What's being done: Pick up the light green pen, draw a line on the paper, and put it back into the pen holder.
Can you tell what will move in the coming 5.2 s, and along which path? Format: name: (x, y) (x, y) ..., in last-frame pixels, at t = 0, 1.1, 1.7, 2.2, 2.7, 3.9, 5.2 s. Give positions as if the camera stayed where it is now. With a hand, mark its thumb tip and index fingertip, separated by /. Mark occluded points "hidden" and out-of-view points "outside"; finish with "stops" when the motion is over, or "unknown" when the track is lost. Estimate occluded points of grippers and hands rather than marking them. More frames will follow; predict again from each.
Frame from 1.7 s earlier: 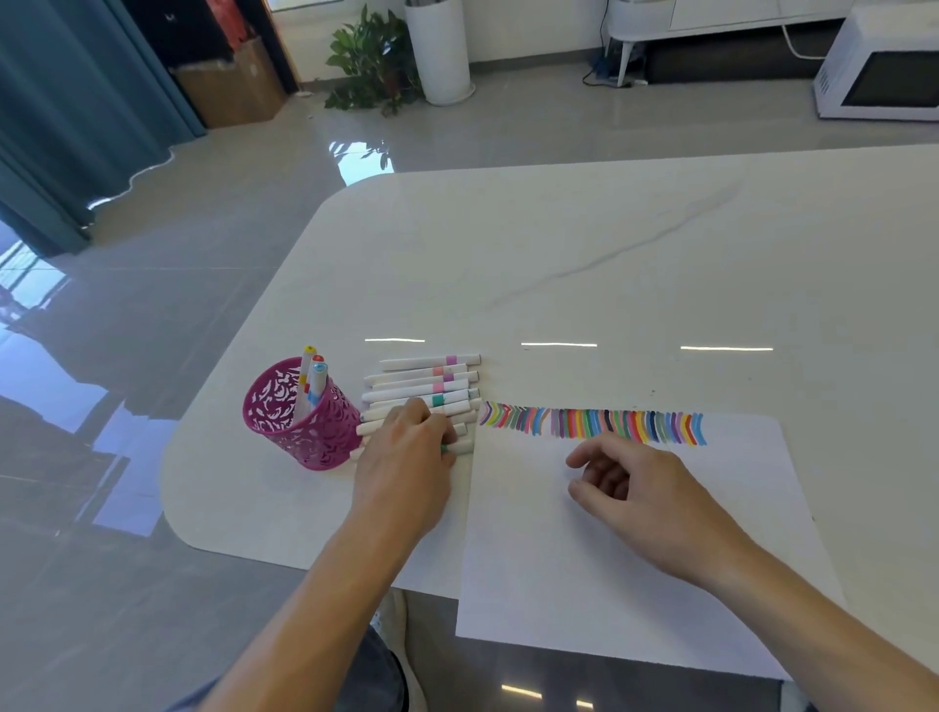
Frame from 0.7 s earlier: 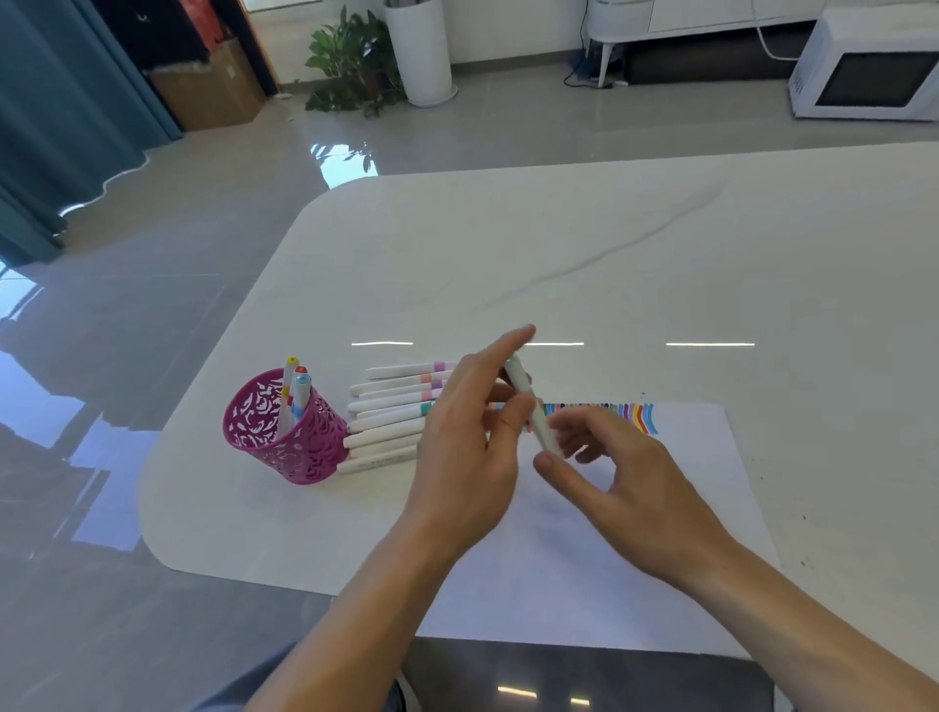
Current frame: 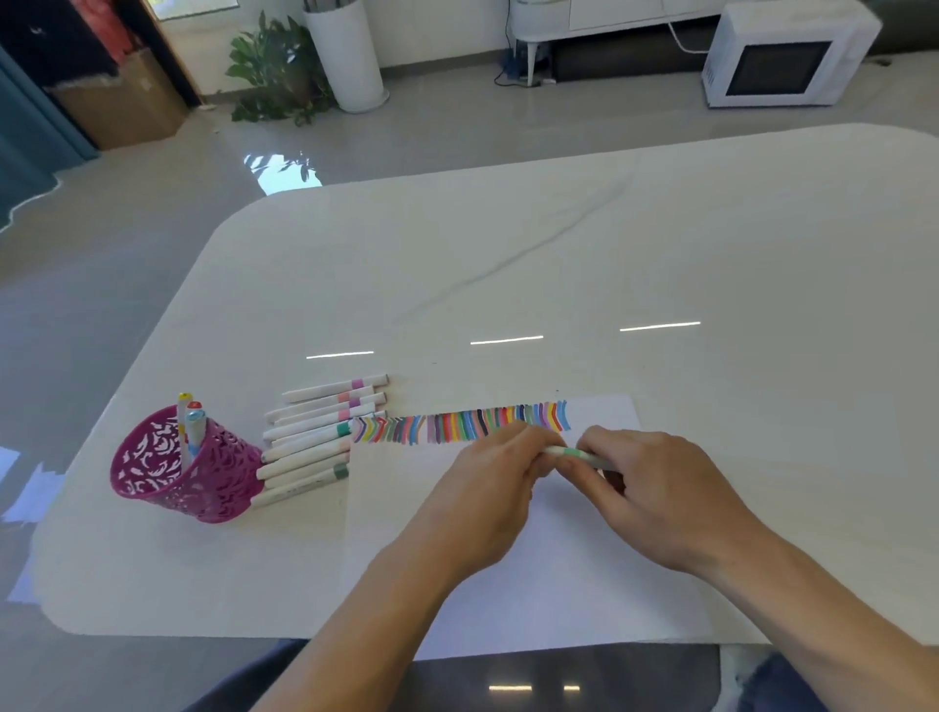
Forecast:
white marker with light green band: (580, 458) (597, 469) (622, 412) (599, 428) (625, 428) (623, 427) (633, 429)
white cap of light green marker: hidden hidden (545, 433) (548, 455) (548, 466) (551, 460) (554, 455)
left hand: (543, 456)/(566, 451) (530, 461)/(574, 463) (539, 438)/(551, 427) (543, 454)/(553, 452) (534, 464)/(550, 463) (542, 464)/(555, 452) (548, 455)/(556, 448)
right hand: (570, 462)/(594, 481) (566, 459)/(632, 498) (636, 409)/(618, 431) (581, 431)/(586, 406) (600, 424)/(612, 426) (598, 420)/(609, 424) (601, 424)/(623, 435)

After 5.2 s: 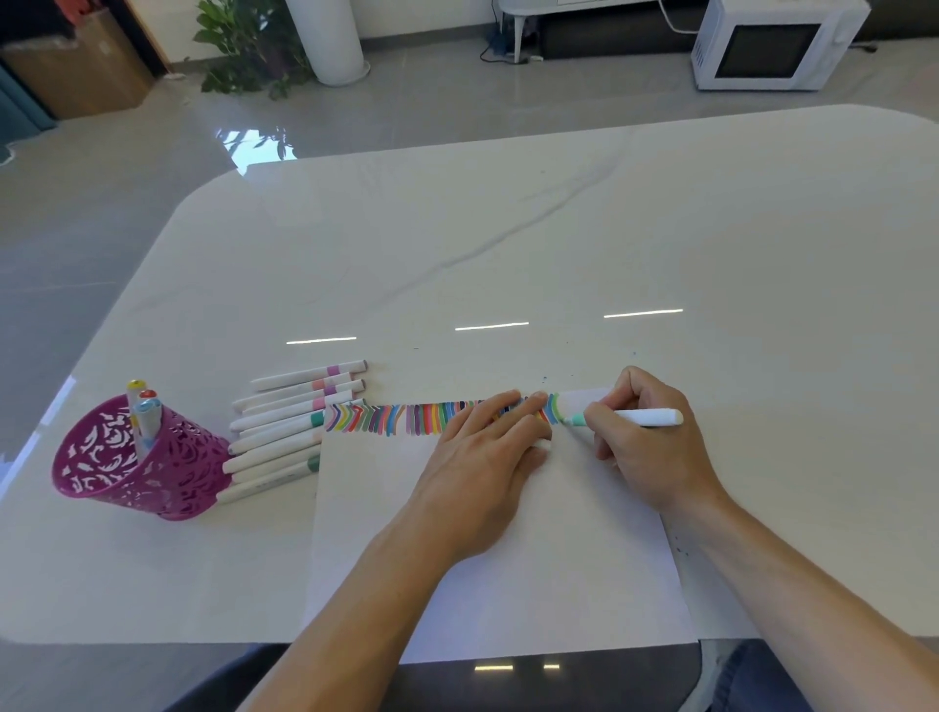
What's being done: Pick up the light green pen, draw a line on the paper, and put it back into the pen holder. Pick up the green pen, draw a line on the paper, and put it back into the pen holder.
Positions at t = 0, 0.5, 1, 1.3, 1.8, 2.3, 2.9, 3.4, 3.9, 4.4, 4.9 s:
white marker with light green band: (625, 418) (627, 357) (581, 379) (570, 382) (558, 387) (510, 377) (205, 386) (115, 403) (144, 418) stops
white marker with green band: (270, 480) (270, 480) (270, 480) (270, 480) (270, 480) (270, 480) (270, 480) (270, 480) (270, 480) (270, 480) (327, 463)
white cap of light green marker: (541, 445) (508, 401) (490, 410) hidden hidden hidden hidden hidden hidden hidden hidden
left hand: (536, 445)/(544, 438) (518, 408)/(527, 390) (481, 414)/(508, 394) (483, 412)/(512, 413) (474, 405)/(501, 407) (455, 396)/(463, 378) (190, 370)/(203, 341) (108, 400)/(114, 375) (156, 426)/(117, 393) (307, 463)/(311, 448) (334, 455)/(333, 444)
right hand: (592, 413)/(614, 424) (601, 348)/(586, 365) (561, 374)/(548, 395) (549, 378)/(537, 392) (542, 383)/(524, 390) (514, 394)/(500, 409) (467, 468)/(461, 477) (465, 466)/(457, 476) (467, 470)/(456, 483) (487, 459)/(478, 471) (494, 456)/(487, 468)

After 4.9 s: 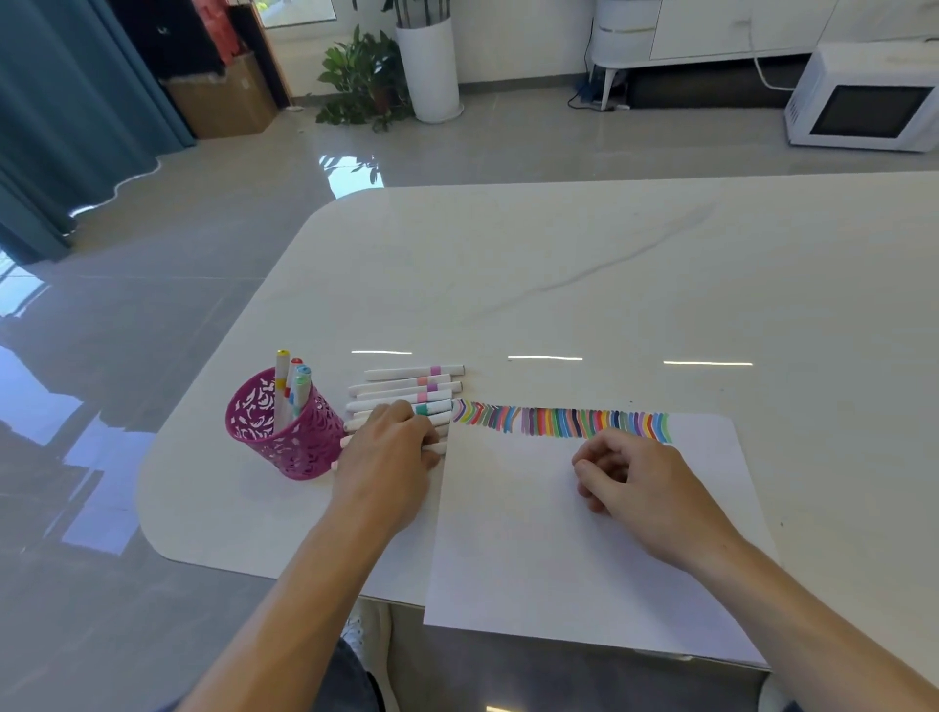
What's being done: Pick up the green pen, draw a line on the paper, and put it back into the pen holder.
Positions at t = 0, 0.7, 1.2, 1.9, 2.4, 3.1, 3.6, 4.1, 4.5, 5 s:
white marker with green band: (434, 448) (503, 373) (585, 406) (693, 470) (730, 453) (691, 433) (727, 446) (720, 444) (720, 449) (733, 450)
white cap of green marker: hidden hidden hidden hidden (613, 434) (617, 470) stops
left hand: (435, 444)/(434, 434) (493, 387)/(516, 346) (574, 414)/(571, 386) (631, 460)/(640, 468) (610, 432)/(620, 437) (620, 472)/(627, 462) stops
right hand: (583, 464)/(577, 474) (564, 466)/(558, 473) (589, 432)/(580, 444) (643, 474)/(660, 485) (672, 447)/(720, 488) (683, 449)/(675, 419) (681, 436)/(694, 442) (676, 434)/(690, 444) (675, 438)/(693, 452) (688, 445)/(703, 457)

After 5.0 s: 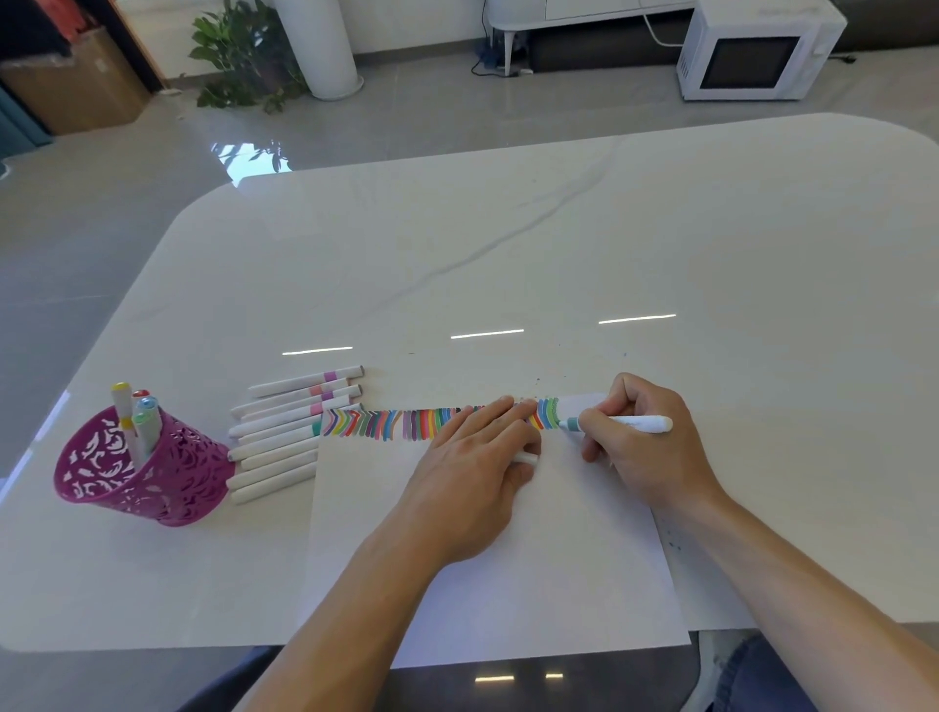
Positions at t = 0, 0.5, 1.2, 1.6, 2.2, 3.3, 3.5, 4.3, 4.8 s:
white marker with green band: (619, 424) (621, 424) (615, 365) (592, 367) (559, 384) (346, 402) (260, 382) (126, 415) (122, 421)
white cap of green marker: (525, 458) (523, 458) (500, 448) (471, 405) hidden hidden hidden hidden hidden
left hand: (527, 457)/(536, 446) (526, 457)/(537, 446) (505, 451)/(516, 442) (478, 415)/(488, 395) (487, 419)/(511, 415) (353, 372)/(357, 361) (271, 369)/(271, 352) (130, 403)/(121, 401) (160, 437)/(118, 418)
right hand: (588, 420)/(606, 428) (582, 419)/(610, 428) (591, 359)/(570, 366) (572, 369)/(561, 380) (543, 381)/(537, 401) (481, 415)/(485, 423) (460, 450)/(471, 451) (452, 479)/(461, 465) (453, 477)/(463, 462)

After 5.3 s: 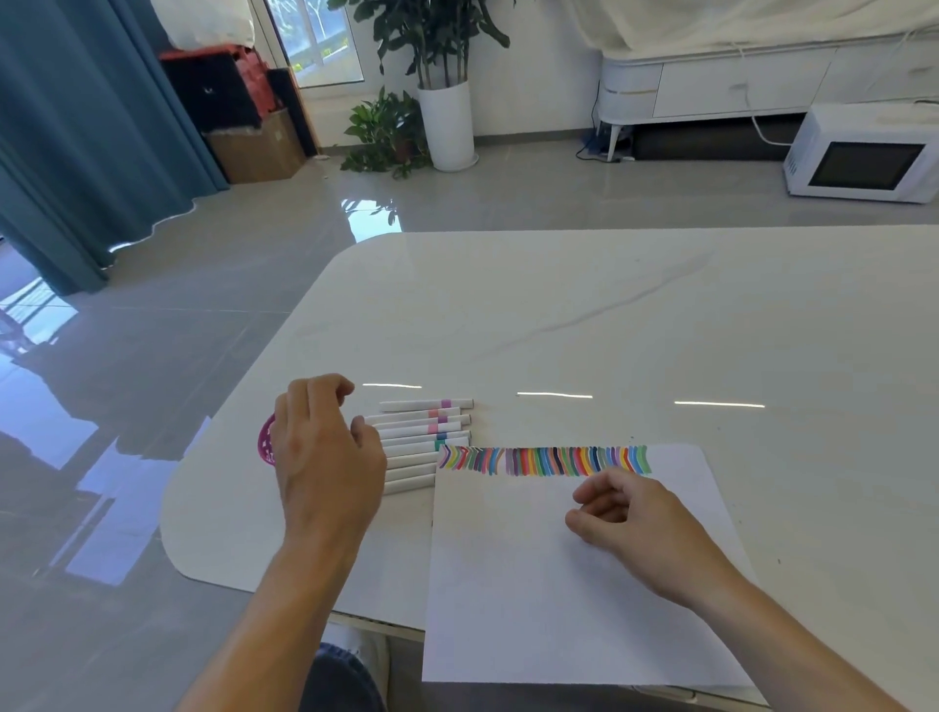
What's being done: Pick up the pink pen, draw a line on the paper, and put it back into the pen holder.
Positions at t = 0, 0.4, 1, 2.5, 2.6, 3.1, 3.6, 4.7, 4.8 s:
white marker with pink band: (408, 483) (408, 483) (452, 480) (602, 440) (612, 453) (631, 499) (659, 510) (753, 482) (758, 471)
left hand: (357, 424)/(349, 391) (446, 469)/(449, 456) (446, 473)/(443, 469) (585, 457)/(580, 428) (588, 460)/(581, 447) (580, 488)/(587, 505) (600, 490)/(601, 518) (638, 489)/(643, 489) (636, 498)/(636, 495)
right hand: (566, 516)/(577, 505) (585, 515)/(593, 506) (592, 516)/(599, 508) (586, 476)/(584, 493) (600, 481)/(607, 504) (596, 501)/(638, 533) (611, 503)/(663, 542) (704, 481)/(737, 535) (714, 474)/(683, 481)

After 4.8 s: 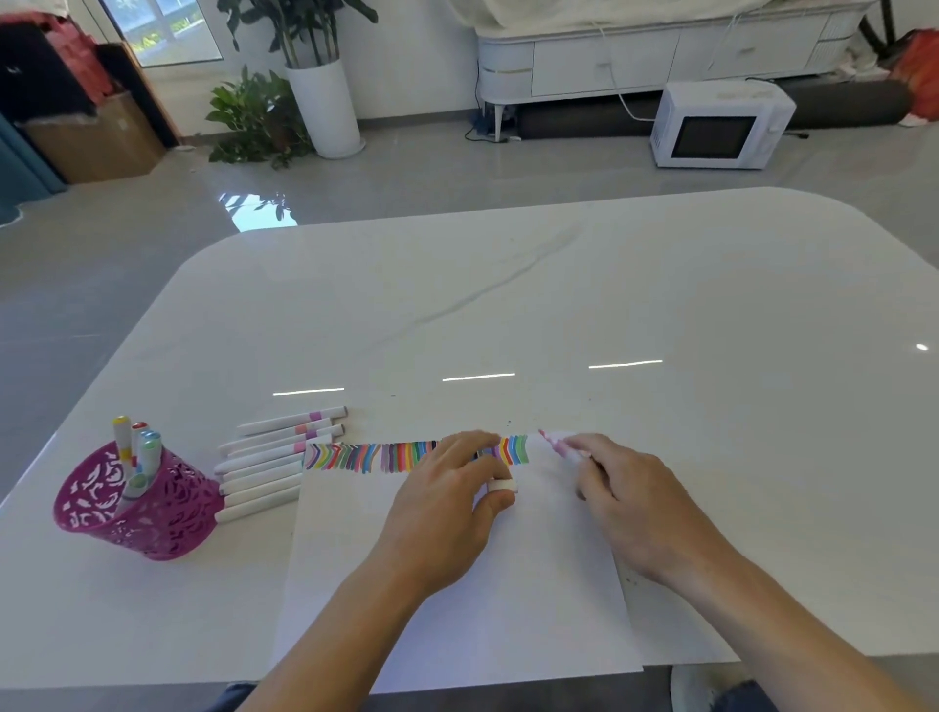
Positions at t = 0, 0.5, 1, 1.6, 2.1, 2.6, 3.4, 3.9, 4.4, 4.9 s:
white marker with pink band: (574, 455) (553, 463) (571, 463) (574, 469) (566, 469) (567, 471) (577, 475) (577, 456) (535, 422) (483, 436)
white cap of pink marker: (502, 484) (494, 510) (490, 515) (491, 516) (491, 515) (491, 514) (490, 514) (480, 498) (442, 455) hidden
left hand: (508, 486)/(510, 482) (504, 511)/(504, 501) (500, 514)/(501, 502) (499, 516)/(501, 501) (499, 517)/(501, 501) (499, 516)/(501, 500) (499, 515)/(501, 499) (489, 505)/(490, 492) (445, 460)/(454, 447) (421, 469)/(433, 457)
right hand: (575, 449)/(550, 460) (539, 463)/(540, 442) (539, 451)/(538, 445) (543, 462)/(556, 466) (535, 458)/(547, 466) (532, 462)/(550, 474) (546, 471)/(562, 483) (539, 450)/(554, 452) (530, 407)/(503, 436) (483, 425)/(474, 445)

